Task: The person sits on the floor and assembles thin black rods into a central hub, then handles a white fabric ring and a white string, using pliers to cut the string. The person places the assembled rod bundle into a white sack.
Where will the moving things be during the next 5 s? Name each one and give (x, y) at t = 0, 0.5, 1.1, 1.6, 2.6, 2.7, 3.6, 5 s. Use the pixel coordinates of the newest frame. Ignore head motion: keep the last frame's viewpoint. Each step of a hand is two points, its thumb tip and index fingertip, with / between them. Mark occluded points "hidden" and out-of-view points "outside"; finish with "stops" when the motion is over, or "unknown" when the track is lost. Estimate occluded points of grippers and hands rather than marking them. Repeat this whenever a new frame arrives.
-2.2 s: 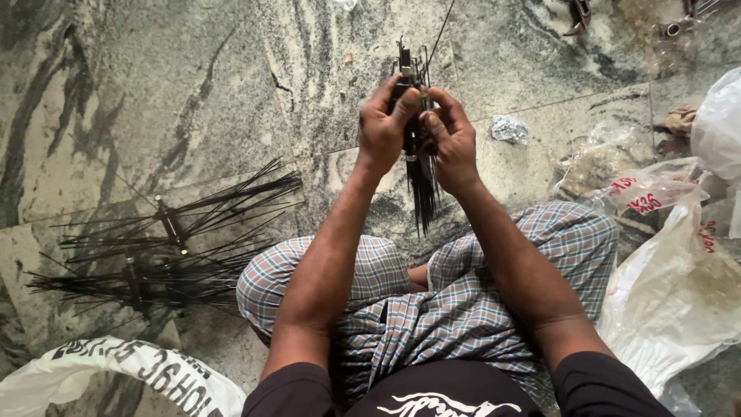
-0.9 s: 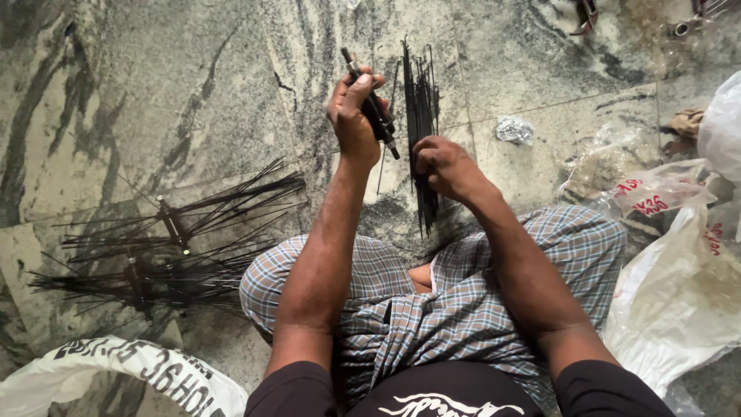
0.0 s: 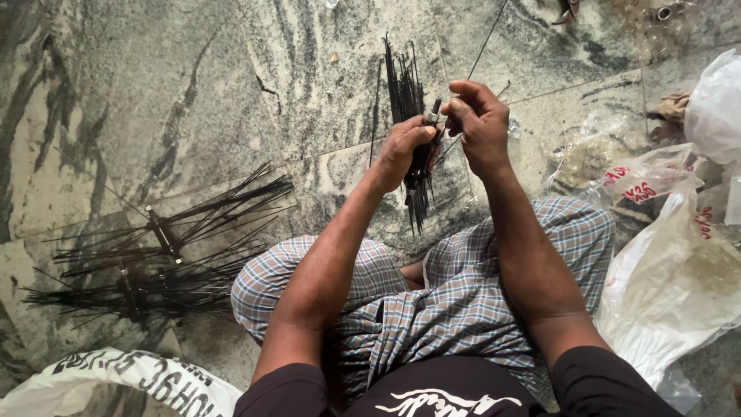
black bicycle hub: (424, 146) (414, 151) (386, 111) (364, 118) (336, 112) (337, 111) (335, 95) (345, 104)
single thin black spoke: (479, 58) (430, 56) (375, 25) hidden hidden hidden hidden hidden
left hand: (428, 129)/(435, 137) (431, 118)/(433, 129) (386, 88)/(389, 100) (342, 114)/(384, 93) (305, 114)/(347, 82) (325, 117)/(352, 83) (287, 74)/(327, 69) (302, 69)/(348, 75)
right hand: (456, 97)/(451, 85) (439, 111)/(457, 64) (410, 135)/(401, 128) (392, 148)/(389, 132) (425, 158)/(408, 152) (443, 157)/(427, 150) (450, 117)/(446, 117) (415, 117)/(411, 104)

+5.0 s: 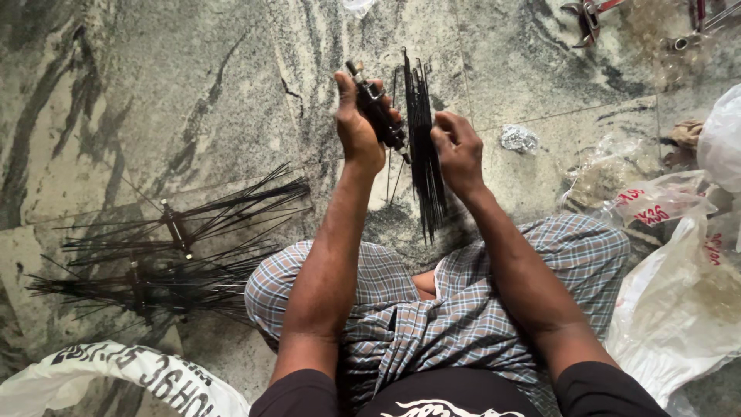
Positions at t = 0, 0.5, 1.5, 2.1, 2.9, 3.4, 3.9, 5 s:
black bicycle hub: (377, 111) (551, 118) outside (659, 269) (661, 265) (675, 320) stops
ring-shaped rim in white wrapping: (122, 380) (122, 380) (122, 380) (122, 380) (122, 380) (122, 380) (122, 380) outside
left hand: (334, 79)/(376, 87) (473, 121)/(463, 119) (724, 268)/(721, 254) (661, 256)/(650, 255) (655, 248)/(651, 251) (473, 184)/(478, 159) outside outside
right hand: (437, 130)/(434, 117) (540, 110)/(538, 116) (695, 254)/(709, 244) (623, 272)/(626, 269) (648, 267)/(665, 266) (488, 203)/(508, 181) (150, 409)/(119, 398) (183, 401)/(179, 368)

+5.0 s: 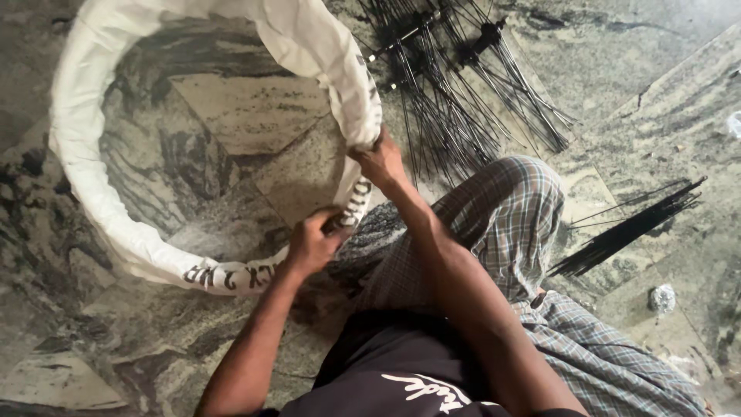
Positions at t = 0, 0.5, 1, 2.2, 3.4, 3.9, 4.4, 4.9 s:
ring-shaped rim in white wrapping: (218, 137) (242, 133) (250, 163) (209, 188) outside outside outside outside
left hand: (352, 229)/(342, 209) (199, 253)/(162, 269) (359, 238)/(337, 214) (240, 275)/(259, 251) outside outside outside outside
right hand: (351, 151)/(370, 130) (357, 155)/(371, 139) (416, 156)/(416, 134) (293, 267)/(305, 252) (559, 352)/(554, 294) (642, 321)/(657, 294) (653, 320)/(649, 294) (715, 336)/(704, 300)

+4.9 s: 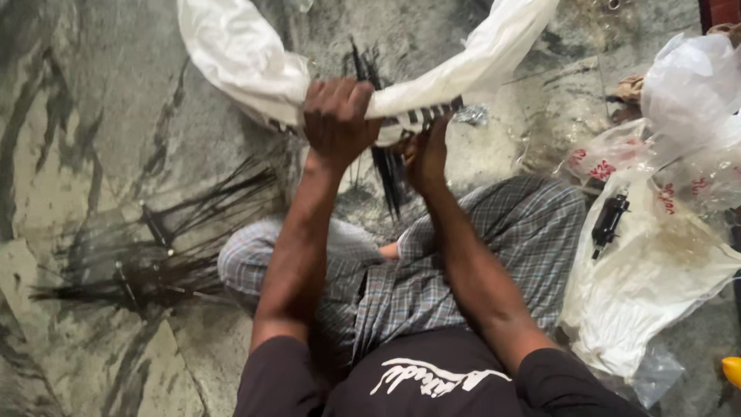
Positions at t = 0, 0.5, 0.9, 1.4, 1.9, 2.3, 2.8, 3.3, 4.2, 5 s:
bundle of loose black spokes: (382, 151) (358, 150) (378, 158) (401, 177) (403, 182) (399, 176) (392, 187) (397, 192) (398, 190) (395, 179)
ring-shaped rim in white wrapping: (365, 52) (348, 57) (344, 51) (343, 43) (349, 47) (347, 57) stops
left hand: (377, 96)/(365, 96) (386, 90)/(365, 85) (382, 92)/(361, 83) (383, 103)/(366, 90) (379, 94)/(362, 85) (359, 129)/(348, 129) (377, 125)/(366, 127) stops
right hand: (447, 116)/(420, 107) (355, 161)/(374, 125) (386, 162)/(370, 144) (384, 182)/(373, 168) (388, 183)/(378, 170) (390, 177)/(377, 167) (384, 189)/(375, 181) (380, 183)/(379, 179) (376, 178)/(375, 172) (376, 179)/(375, 173)

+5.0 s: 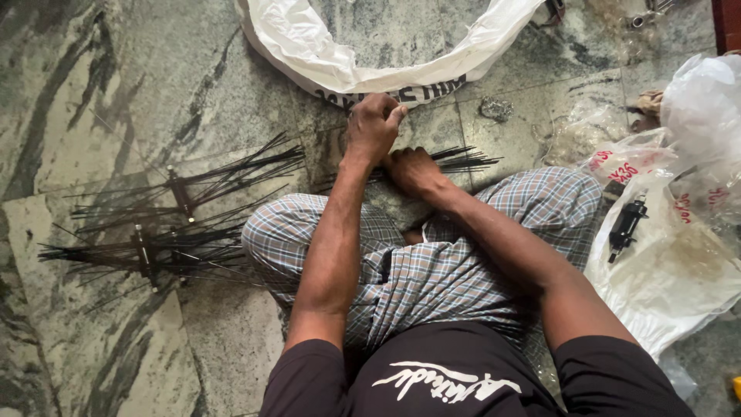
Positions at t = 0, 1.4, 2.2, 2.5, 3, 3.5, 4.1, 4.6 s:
bundle of loose black spokes: (419, 164) (428, 104) (365, 111) (365, 115) (349, 140) (381, 147) (437, 161) (443, 168)
left hand: (404, 109)/(395, 109) (439, 125)/(425, 87) (392, 89)/(395, 89) (380, 82)/(394, 86) (350, 83)/(358, 90) (387, 98)/(393, 102) (461, 145)/(458, 139) (470, 151)/(450, 151)
right hand: (392, 168)/(391, 162) (425, 121)/(421, 114) (408, 173)/(406, 165) (403, 169)/(407, 159) (457, 163)/(457, 161) (421, 166)/(412, 145) (407, 151)/(406, 144) (407, 155)/(406, 149)

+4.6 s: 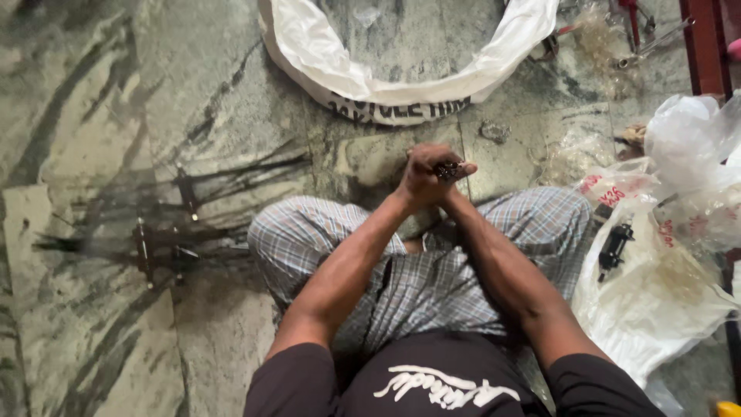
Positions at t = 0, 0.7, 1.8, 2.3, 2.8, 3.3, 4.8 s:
bundle of loose black spokes: (445, 171) (65, 413) (219, 395) (163, 368) (163, 368) (163, 368) hidden
ring-shaped rim in white wrapping: (405, 41) (405, 41) (405, 41) (405, 41) (405, 41) (405, 41) (377, 27)
hub laced with black spokes: (186, 192) (186, 192) (186, 192) (186, 196) (182, 201) (180, 225) (138, 255)
hub laced with black spokes: (145, 253) (145, 253) (145, 253) (145, 253) (145, 253) (128, 257) hidden
left hand: (468, 159)/(450, 159) (160, 305)/(140, 290) (202, 342)/(171, 360) (240, 165)/(221, 162) (240, 181)/(221, 178) (226, 211)/(226, 203) (422, 111)/(418, 88)
right hand: (406, 165)/(405, 160) (253, 348)/(244, 330) (233, 375)/(217, 374) (232, 256)/(223, 253) (243, 242)/(235, 242) (231, 250)/(221, 247) (465, 115)/(463, 114)

